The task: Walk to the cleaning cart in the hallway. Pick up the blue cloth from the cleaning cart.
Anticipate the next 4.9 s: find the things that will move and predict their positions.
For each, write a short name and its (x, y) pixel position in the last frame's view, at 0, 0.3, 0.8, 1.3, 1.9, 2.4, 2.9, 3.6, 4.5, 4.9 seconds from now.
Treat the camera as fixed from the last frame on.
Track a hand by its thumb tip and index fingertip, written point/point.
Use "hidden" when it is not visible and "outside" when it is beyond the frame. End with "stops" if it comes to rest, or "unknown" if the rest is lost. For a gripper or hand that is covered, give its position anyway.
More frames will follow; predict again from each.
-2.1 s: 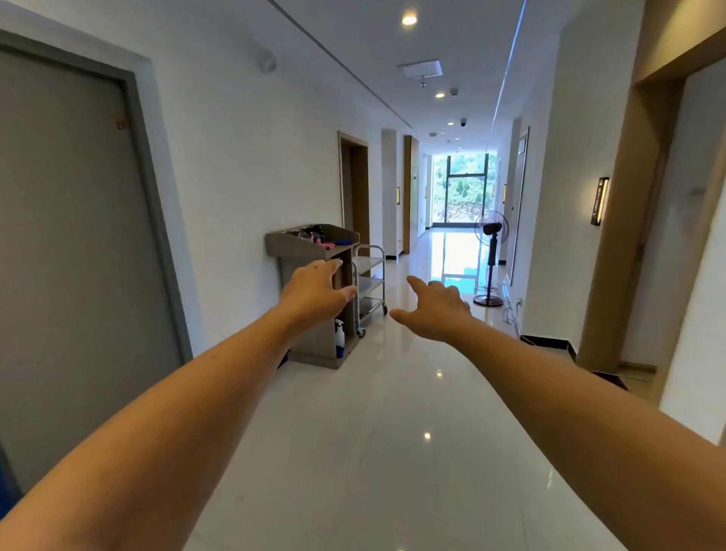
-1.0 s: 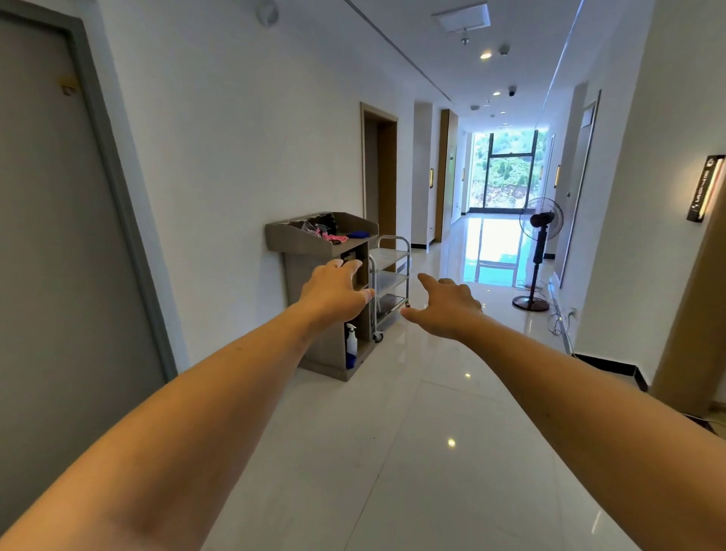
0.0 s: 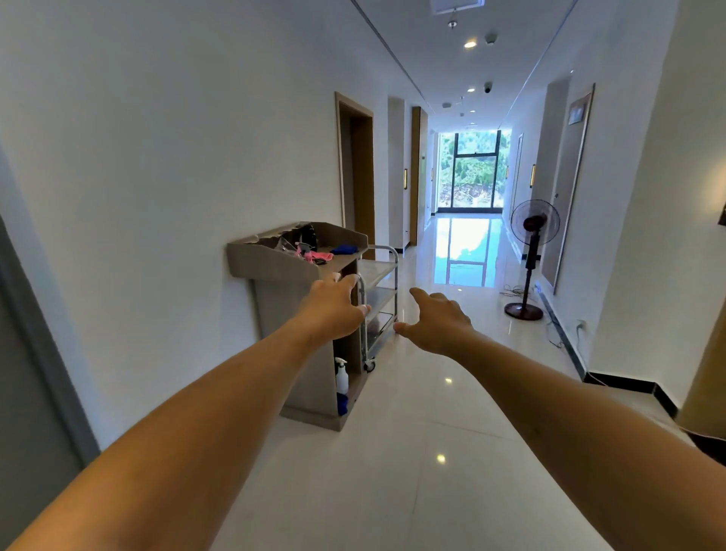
blue cloth: (345, 249) (345, 249) (345, 249) (345, 249) (345, 249) (345, 249) (345, 249) (345, 249) (353, 244) (382, 231)
left hand: (369, 306)/(356, 275) (386, 287)/(374, 262) (414, 256)/(402, 240) (405, 252)/(398, 240) (380, 234)/(374, 223) (377, 229)/(370, 221) (363, 231)/(355, 226) (337, 243)/(331, 239) (341, 236)/(338, 231) (371, 225)/(370, 221)
right hand: (390, 323)/(410, 289) (403, 301)/(418, 276) (423, 264)/(432, 248) (414, 258)/(422, 246) (387, 238)/(395, 228) (382, 230)/(387, 223) (371, 232)/(372, 226) (340, 249)/(340, 244) (349, 244)/(351, 243) (379, 230)/(382, 228)

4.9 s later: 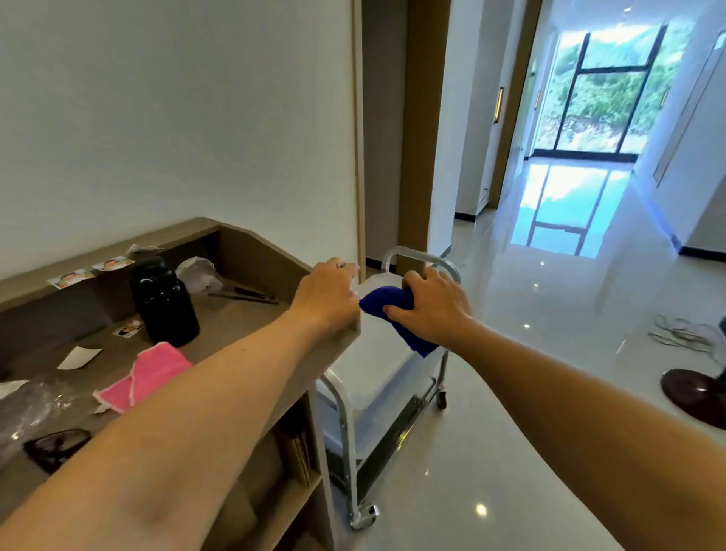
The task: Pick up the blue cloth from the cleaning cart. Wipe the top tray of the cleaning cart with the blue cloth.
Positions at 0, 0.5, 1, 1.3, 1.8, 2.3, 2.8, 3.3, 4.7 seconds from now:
blue cloth: (397, 312) (555, 325) (571, 286) (549, 250) (459, 241) (386, 278) (375, 339) (368, 355) (297, 340)
left hand: (355, 287)/(357, 262) (503, 299)/(502, 270) (530, 263)/(526, 244) (514, 235)/(509, 222) (432, 234)/(424, 226) (359, 279)/(344, 278) (355, 347)/(338, 349) (345, 369)/(324, 366) (342, 368)/(317, 371)
right hand: (384, 304)/(402, 289) (544, 312)/(566, 301) (563, 278)/(583, 274) (544, 244)/(560, 241) (453, 236)/(462, 234) (380, 276)/(383, 274) (368, 334)/(366, 335) (370, 364)/(355, 366) (293, 346)/(283, 343)

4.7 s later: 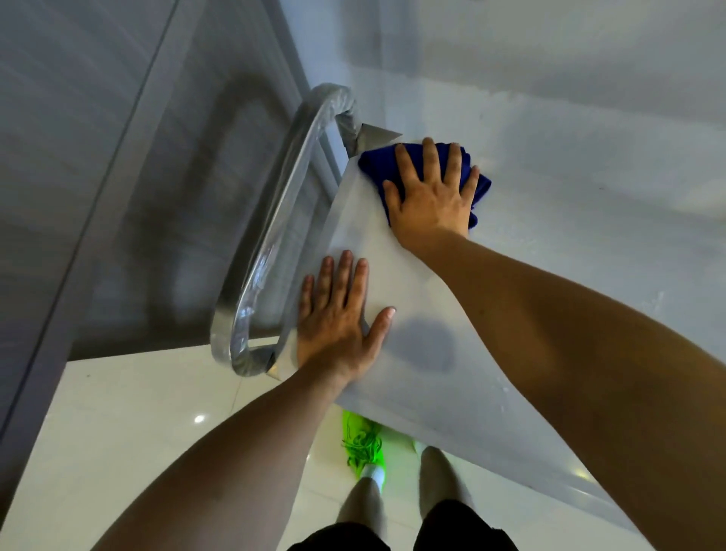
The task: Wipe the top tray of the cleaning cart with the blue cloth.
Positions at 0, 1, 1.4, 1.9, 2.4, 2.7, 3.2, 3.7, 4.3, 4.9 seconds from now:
blue cloth: (420, 178) (454, 383) (491, 399) (519, 285) (533, 208) (532, 254) (534, 414) (606, 454) (653, 291) (660, 260)
left hand: (385, 309)/(357, 261) (393, 292)/(368, 252) (454, 307)/(450, 269) (460, 323)/(444, 280) (464, 322)/(448, 277) (466, 321)/(449, 275) (467, 319)/(455, 273) (576, 351)/(568, 308) (556, 354)/(554, 312) (565, 353)/(560, 309)
right hand: (392, 182)/(406, 151) (420, 388)/(446, 345) (459, 399)/(485, 359) (489, 284)/(518, 251) (506, 211)/(530, 178) (502, 259)/(528, 225) (502, 417)/(531, 376) (575, 450)/(603, 409) (622, 293)/(655, 262) (628, 263)/(660, 233)

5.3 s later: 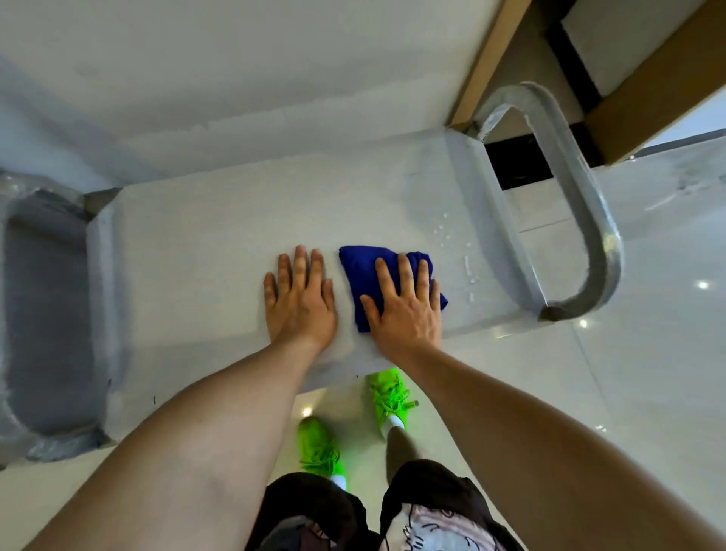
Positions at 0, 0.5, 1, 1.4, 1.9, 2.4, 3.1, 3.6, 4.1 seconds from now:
blue cloth: (387, 282) (453, 318) (464, 254) (444, 166) (433, 159) (309, 192) (161, 262) (275, 254) (435, 218)
left hand: (324, 279)/(310, 250) (402, 275)/(398, 241) (422, 278)/(407, 249) (421, 282)/(405, 255) (408, 272)/(391, 248) (229, 279)/(206, 257) (109, 324)/(84, 301) (249, 279)/(222, 251) (415, 239)/(388, 212)
right hand: (366, 294)/(383, 260) (441, 328)/(452, 292) (445, 262)/(458, 232) (426, 173)/(439, 146) (408, 168)/(428, 143) (284, 205)/(301, 174) (138, 286)/(142, 249) (263, 273)/(262, 241) (423, 229)/(428, 197)

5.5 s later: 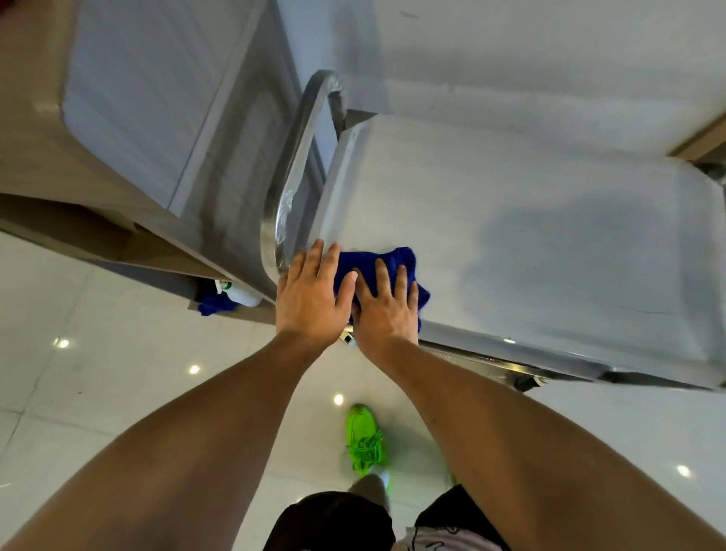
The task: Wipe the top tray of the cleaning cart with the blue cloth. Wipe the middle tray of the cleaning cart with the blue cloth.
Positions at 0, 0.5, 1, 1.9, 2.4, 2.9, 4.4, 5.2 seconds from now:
blue cloth: (381, 282) (515, 312) (673, 346) (548, 410) (561, 368) (560, 353) (571, 238) (567, 255)
left hand: (351, 272)/(332, 242) (510, 292)/(482, 259) (640, 335)/(609, 290) (510, 410)/(490, 372) (528, 373)/(520, 343) (523, 351)/(515, 325) (538, 333)/(525, 318) (540, 335)/(527, 316)
right hand: (353, 298)/(358, 267) (489, 327)/(495, 292) (654, 355)/(672, 330) (555, 425)/(562, 401) (562, 382)/(571, 364) (536, 349)/(557, 333) (554, 236)/(572, 224) (550, 255)/(566, 238)

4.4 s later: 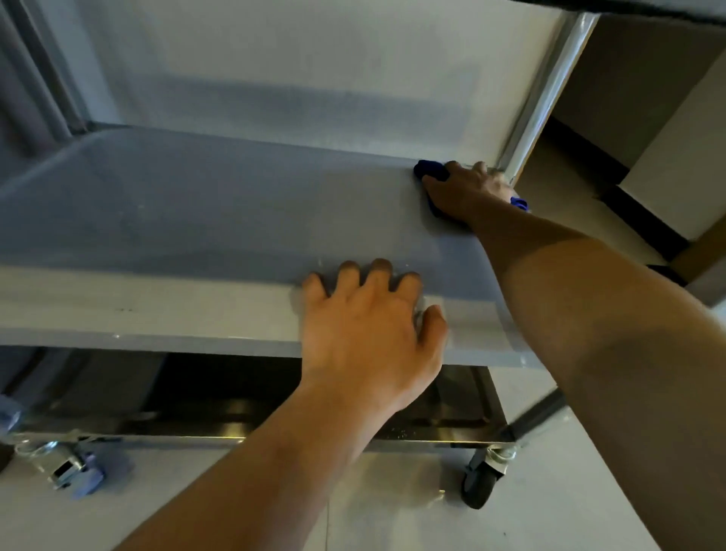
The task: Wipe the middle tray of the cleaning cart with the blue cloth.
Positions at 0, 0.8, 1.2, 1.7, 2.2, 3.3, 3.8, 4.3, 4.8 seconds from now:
blue cloth: (456, 187) (456, 202) (460, 266) (373, 286) (362, 213) (345, 233) (271, 306) (251, 233) (278, 165)
left hand: (435, 306)/(403, 292) (439, 305)/(407, 287) (393, 277)/(377, 243) (289, 250)/(293, 255) (291, 252)/(278, 258) (263, 211)/(265, 203) (161, 244)/(159, 212) (163, 248)/(156, 229) (154, 247)/(149, 227)
right hand: (428, 178)/(452, 173) (428, 193)/(448, 183) (423, 260)/(441, 230) (319, 282)/(339, 245) (321, 209)/(345, 197) (297, 233)/(323, 213) (186, 305)/(238, 256) (195, 232)/(226, 213) (243, 158)/(268, 153)

